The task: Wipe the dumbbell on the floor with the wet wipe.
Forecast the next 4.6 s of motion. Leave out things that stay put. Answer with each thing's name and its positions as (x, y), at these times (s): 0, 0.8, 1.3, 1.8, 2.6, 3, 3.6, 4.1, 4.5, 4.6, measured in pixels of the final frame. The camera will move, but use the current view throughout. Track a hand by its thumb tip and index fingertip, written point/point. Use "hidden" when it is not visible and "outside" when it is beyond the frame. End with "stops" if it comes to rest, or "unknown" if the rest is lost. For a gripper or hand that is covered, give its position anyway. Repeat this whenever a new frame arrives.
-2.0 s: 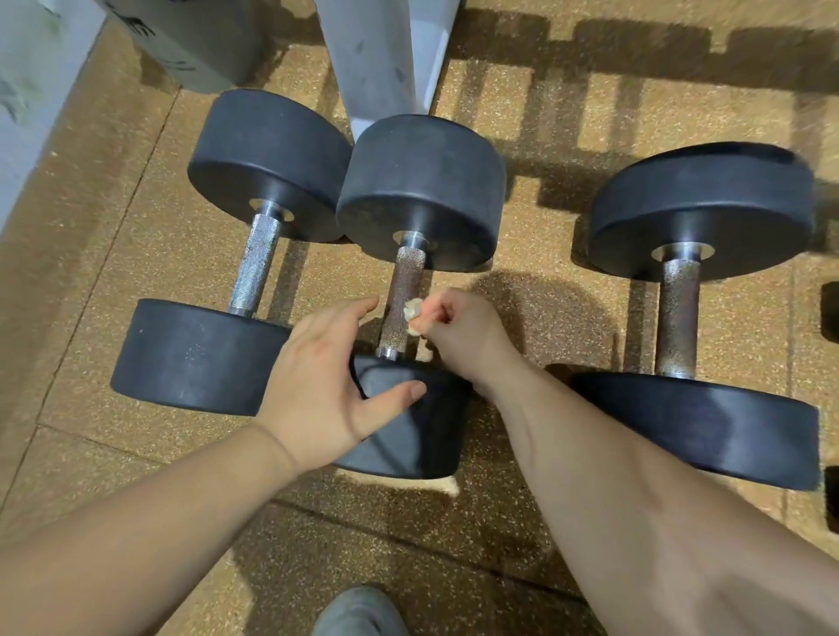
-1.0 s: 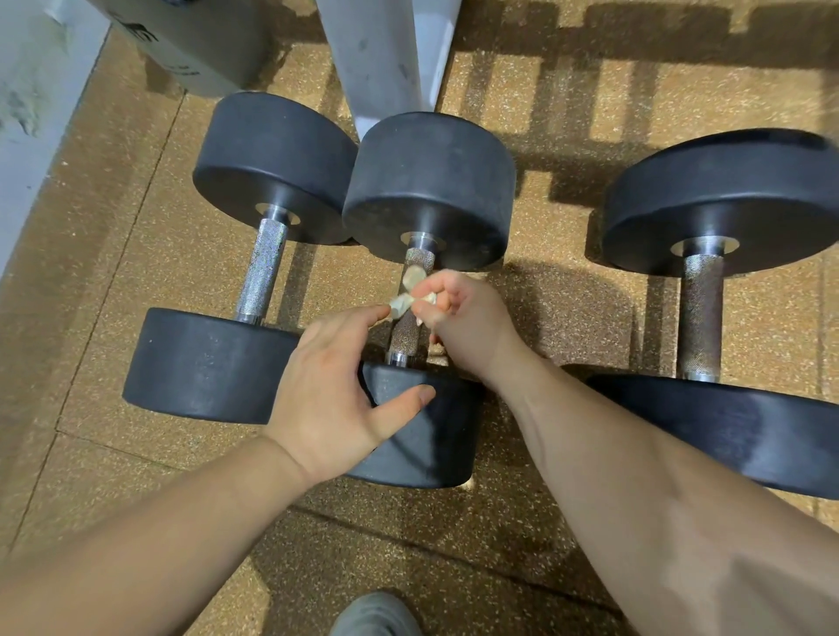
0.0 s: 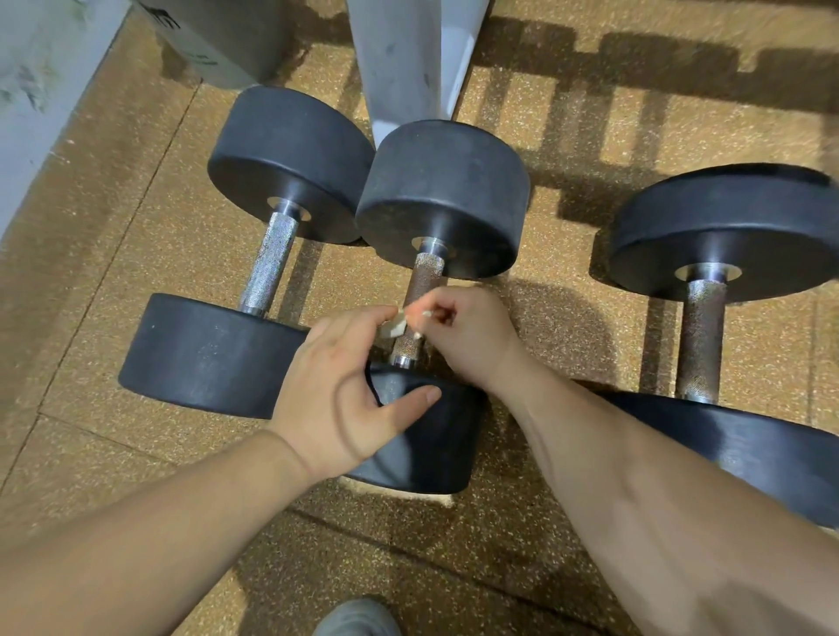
crumpled wet wipe: (397, 325) (400, 313) (438, 281) (464, 345) (468, 340) (480, 330) (465, 332) (465, 293) (457, 273) (454, 266)
black dumbbell with rusty handle: (418, 307) (420, 307) (462, 310) (505, 317) (502, 316) (514, 317) (506, 318) (480, 320) (461, 314) (457, 313)
left hand: (433, 387)/(397, 318) (430, 382)/(394, 314) (408, 365)/(386, 314) (505, 419)/(441, 328) (479, 422)/(431, 318) (512, 461)/(441, 324) (501, 401)/(437, 317) (502, 438)/(431, 293) (504, 396)/(448, 288) (516, 382)/(440, 286)
right hand: (416, 317)/(406, 316) (415, 306)/(404, 314) (466, 281)/(449, 271) (479, 334)/(488, 342) (477, 334)/(475, 341) (511, 330)/(490, 335) (488, 342)/(489, 348) (476, 301)/(472, 293) (474, 283)/(461, 286) (474, 275)/(458, 277)

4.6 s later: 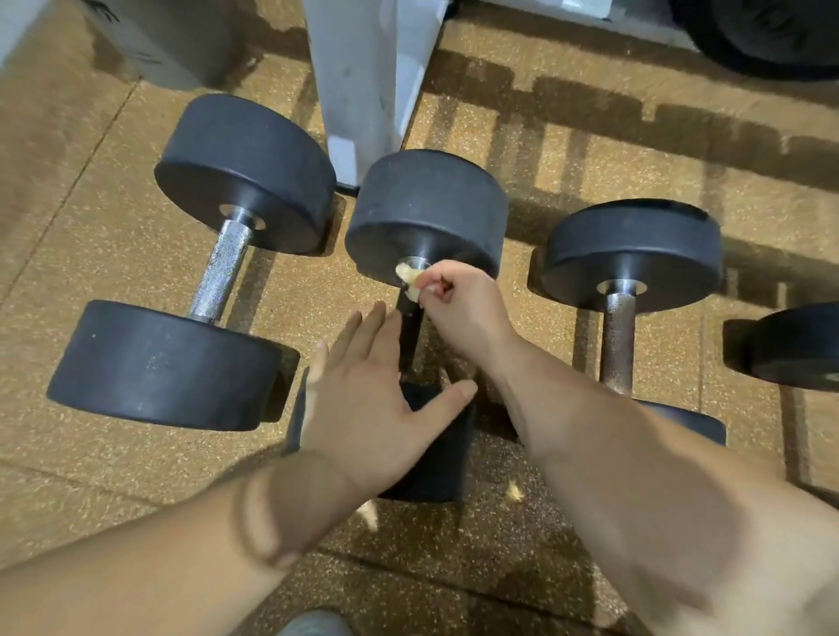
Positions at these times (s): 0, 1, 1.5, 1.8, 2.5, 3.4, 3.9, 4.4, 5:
crumpled wet wipe: (409, 277) (374, 320) (394, 304) (511, 203) (120, 221) (221, 231) (212, 232) (208, 229) (186, 264)
black dumbbell with rusty handle: (410, 321) (368, 314) (368, 319) (379, 313) (392, 318) stops
black dumbbell with shiny chrome handle: (220, 269) (220, 269) (220, 269) (220, 269) (220, 269) (219, 271) (215, 272) (204, 268) (203, 267)
left hand: (468, 381)/(398, 296) (385, 394)/(326, 290) (389, 378)/(316, 290) (372, 380)/(267, 312) outside (156, 271)/(167, 288) (146, 282)/(158, 288) (121, 292)/(171, 285) (121, 297)/(171, 284)
right hand: (427, 286)/(412, 287) (390, 332)/(380, 335) (422, 315)/(409, 317) (545, 253)/(528, 223) (150, 211)/(138, 207) (228, 233)/(220, 230) (224, 232)/(219, 234) (218, 227)/(211, 231) (190, 273)/(187, 274)

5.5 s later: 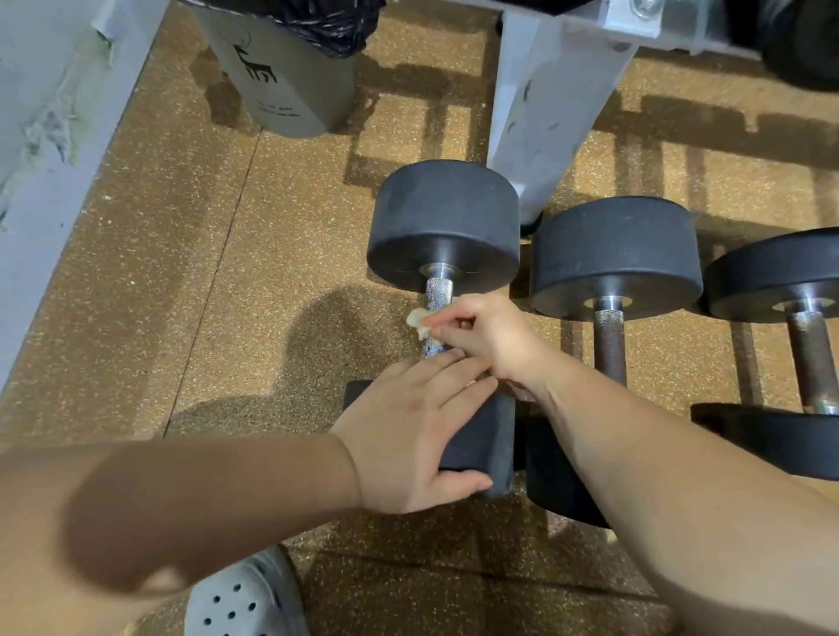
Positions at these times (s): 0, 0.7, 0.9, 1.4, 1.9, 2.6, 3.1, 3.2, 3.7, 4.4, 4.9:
crumpled wet wipe: (419, 321) (372, 279) (350, 322) (313, 323) (322, 308) (295, 274) (264, 275) (247, 290) (253, 334) (274, 289) (326, 324)
black dumbbell with shiny chrome handle: (437, 328) (373, 321) (353, 318) (318, 314) (305, 313) (254, 306) (232, 304) (229, 304) (236, 305) (245, 307) (308, 315)
left hand: (486, 476)/(483, 377) (360, 409)/(358, 326) (368, 348)/(340, 300) (307, 354)/(277, 299) (327, 355)/(284, 284) (266, 338)/(233, 291) (204, 332)/(197, 294) (200, 331)/(193, 295) (213, 333)/(205, 295) (218, 323)/(220, 291) (315, 397)/(308, 310)
right hand: (429, 329)/(424, 327) (384, 283)/(377, 277) (363, 331)/(356, 325) (327, 336)/(324, 336) (330, 320)/(320, 313) (297, 277)/(292, 276) (268, 270)/(266, 268) (254, 290)/(253, 292) (261, 339)/(256, 339) (281, 293)/(276, 294) (333, 328)/(328, 327)

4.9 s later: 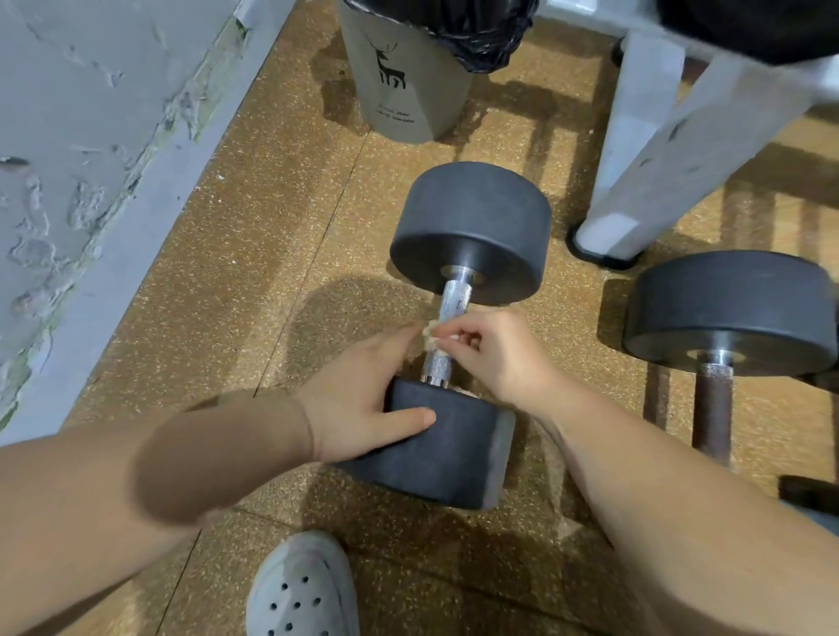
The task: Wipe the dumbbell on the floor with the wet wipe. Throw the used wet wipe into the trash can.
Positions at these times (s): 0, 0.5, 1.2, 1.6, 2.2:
crumpled wet wipe: (430, 334) (483, 334) (557, 297) (629, 261) hidden
black dumbbell with shiny chrome handle: (447, 330) (508, 350) (563, 360) (700, 301) (700, 301)
left hand: (441, 413)/(423, 319) (507, 441)/(435, 360) (590, 451)/(487, 343) (594, 225)/(588, 216) unknown
right hand: (437, 340)/(432, 338) (502, 332)/(501, 346) (521, 378)/(519, 388) (655, 257)/(633, 261) unknown

